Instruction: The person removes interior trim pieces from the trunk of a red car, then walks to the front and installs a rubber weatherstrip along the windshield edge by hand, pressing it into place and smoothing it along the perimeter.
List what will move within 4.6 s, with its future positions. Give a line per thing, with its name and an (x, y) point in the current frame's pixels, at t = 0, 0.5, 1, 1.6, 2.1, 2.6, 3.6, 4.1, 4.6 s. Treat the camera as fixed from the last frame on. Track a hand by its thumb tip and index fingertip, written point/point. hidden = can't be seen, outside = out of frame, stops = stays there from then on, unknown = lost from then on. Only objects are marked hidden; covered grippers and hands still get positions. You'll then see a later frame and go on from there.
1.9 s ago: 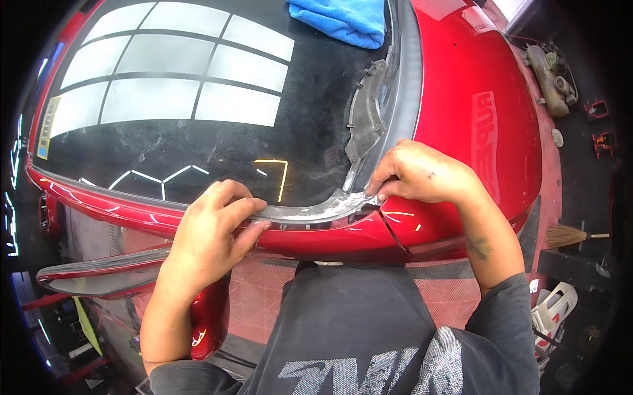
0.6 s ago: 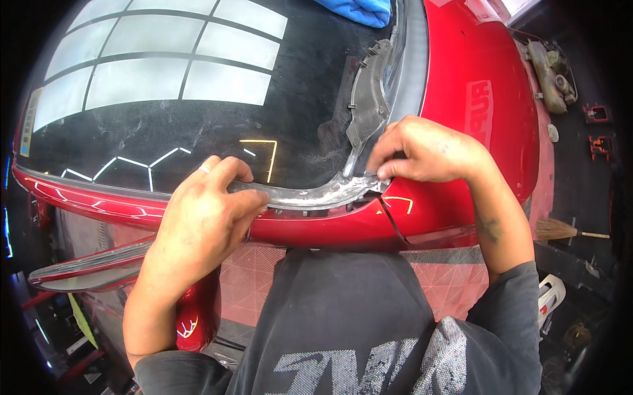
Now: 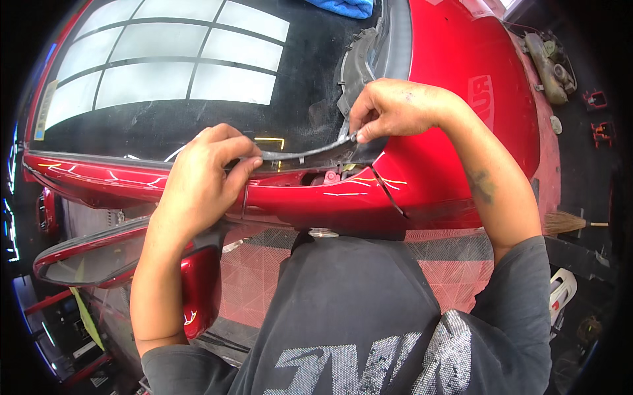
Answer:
curved gray plastic trim strip: (307, 154) (317, 165) (311, 168) (308, 176) (305, 176) (303, 180) (312, 171) (312, 170) (309, 175)
left hand: (251, 162)/(250, 155) (262, 176)/(266, 168) (258, 184)/(268, 174) (215, 197)/(219, 174) (240, 218)/(240, 181) (234, 222)/(243, 195) (237, 200)/(243, 177) (239, 197)/(248, 174) (239, 209)/(247, 183)
right hand: (361, 142)/(357, 136) (371, 154)/(365, 144) (371, 159)/(367, 150) (374, 163)/(353, 162) (377, 155)/(359, 162) (366, 161)/(366, 161) (371, 162)/(363, 149) (373, 169)/(373, 158) (363, 176)/(357, 165)

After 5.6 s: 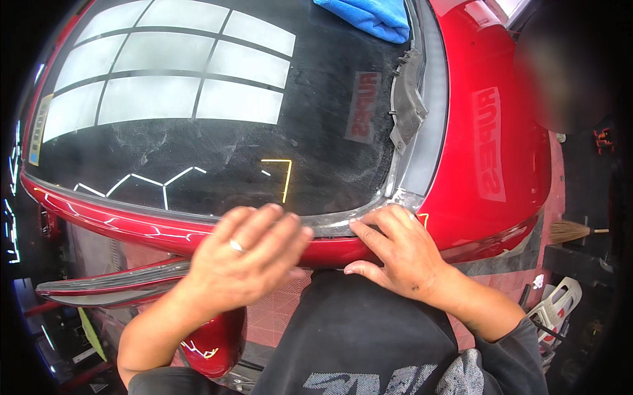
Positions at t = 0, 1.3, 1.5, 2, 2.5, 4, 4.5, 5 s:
curved gray plastic trim strip: (341, 222) (375, 234) (407, 267) (361, 254) (369, 234) (366, 205) (362, 209) (378, 208)
left hand: (294, 270)/(303, 232) (312, 276)/(324, 230) (263, 271)/(260, 217) (286, 268)/(286, 232) (292, 269)/(293, 232) (320, 262)/(326, 240) (320, 265)/(331, 245) (330, 272)/(332, 234)
right hand: (352, 270)/(355, 224) (332, 274)/(332, 230) (342, 273)/(349, 213) (311, 268)/(310, 231) (343, 267)/(356, 217) (418, 250)/(446, 207) (401, 279)/(416, 245) (340, 278)/(351, 236)

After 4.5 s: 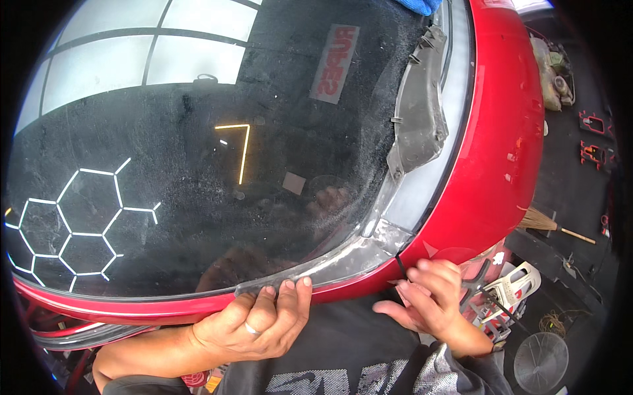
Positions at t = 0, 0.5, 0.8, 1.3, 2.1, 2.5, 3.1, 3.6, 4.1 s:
curved gray plastic trim strip: (338, 265) (367, 326) (411, 385) outside outside outside outside outside outside
wide tapered gray plastic trim cover: (419, 109) (419, 109) (419, 109) (419, 109) (439, 70) (425, 65) (427, 49) (382, 131) (373, 145)
left hand: (284, 304)/(296, 283) (295, 304)/(297, 272) (291, 298)/(300, 266) (308, 290)/(286, 246) (277, 272)/(272, 273) (327, 257)/(320, 249) (379, 256)/(360, 225) (197, 297)/(187, 290) (229, 286)/(232, 263)
right hand: (373, 308)/(395, 284) (306, 308)/(319, 271) (305, 300)/(319, 266) (358, 294)/(376, 238) (397, 138)/(378, 121) (381, 133)/(378, 108) (384, 134)/(384, 107) (309, 225)/(308, 219) (314, 256)/(295, 249)

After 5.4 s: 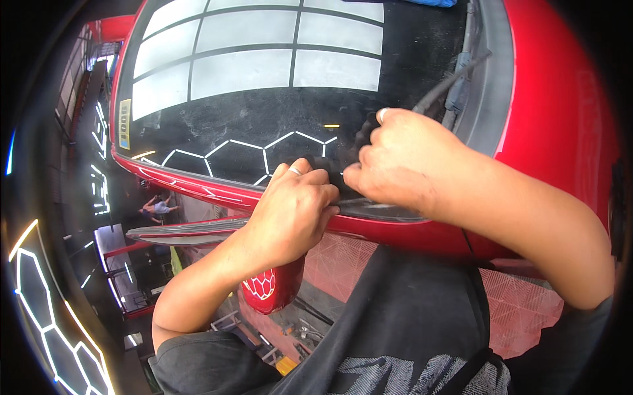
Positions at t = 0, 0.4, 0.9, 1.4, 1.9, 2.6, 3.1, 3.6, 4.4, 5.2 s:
curved gray plastic trim strip: (381, 211) (408, 248) (406, 274) (388, 267) (329, 246) (328, 242) (327, 240) (330, 237) (335, 234) (380, 218)
wide tapered gray plastic trim cover: (425, 102) (453, 110) (463, 113) (437, 77) (412, 108) stops
left hand: (329, 211)/(330, 203) (329, 209)/(331, 200) (330, 208)/(335, 197) (337, 195)/(344, 181) (337, 195)/(338, 182) (333, 203)/(340, 190) (336, 213)/(340, 189) (339, 210)/(339, 181) (339, 209)/(344, 189) (370, 236)/(359, 198)
right hand: (392, 182)/(378, 177) (391, 175)/(376, 167) (380, 180)/(383, 156) (366, 149)/(348, 142) (361, 196)/(363, 185) (366, 196)/(368, 190) (352, 187)/(360, 181) (354, 184)/(368, 181) (370, 196)/(371, 190) (378, 243)/(383, 206)

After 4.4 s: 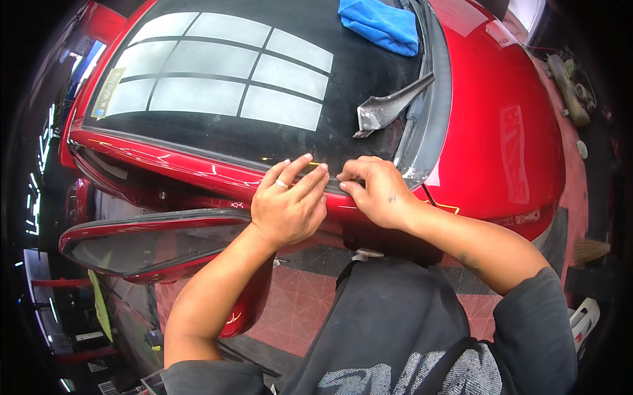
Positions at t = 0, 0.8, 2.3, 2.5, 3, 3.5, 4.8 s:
curved gray plastic trim strip: (339, 188) (367, 185) (364, 206) (363, 194) (374, 184) stops
left hand: (318, 195)/(325, 175) (345, 224)/(337, 185) (344, 239)/(335, 209) (344, 227)/(333, 199) (343, 228)/(361, 187) (340, 224)/(352, 198) (344, 195)/(328, 172)
right hand: (345, 184)/(346, 180) (353, 230)/(358, 190) (379, 230)/(370, 202) (382, 230)/(376, 193) (372, 223)/(371, 191) (366, 225)/(366, 203) (425, 195)/(430, 174)

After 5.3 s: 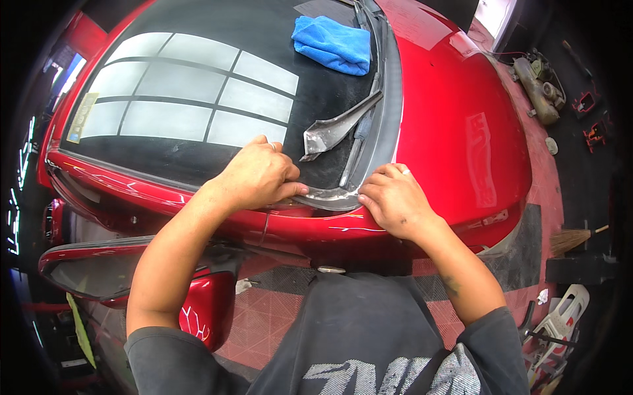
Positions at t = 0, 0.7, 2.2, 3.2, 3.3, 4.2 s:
curved gray plastic trim strip: (328, 198) (318, 188) (304, 178) (309, 169) (309, 170) (302, 176)
left hand: (305, 194)/(278, 187) (311, 164)/(284, 165) (305, 189)/(302, 190) (305, 181)/(301, 183) (305, 182)/(300, 183) (279, 184)/(274, 177)
right hand: (365, 199)/(365, 194) (329, 213)/(328, 189) (323, 188)/(319, 180) (329, 183)/(321, 173) (329, 183)/(321, 172) (325, 189)/(315, 180)

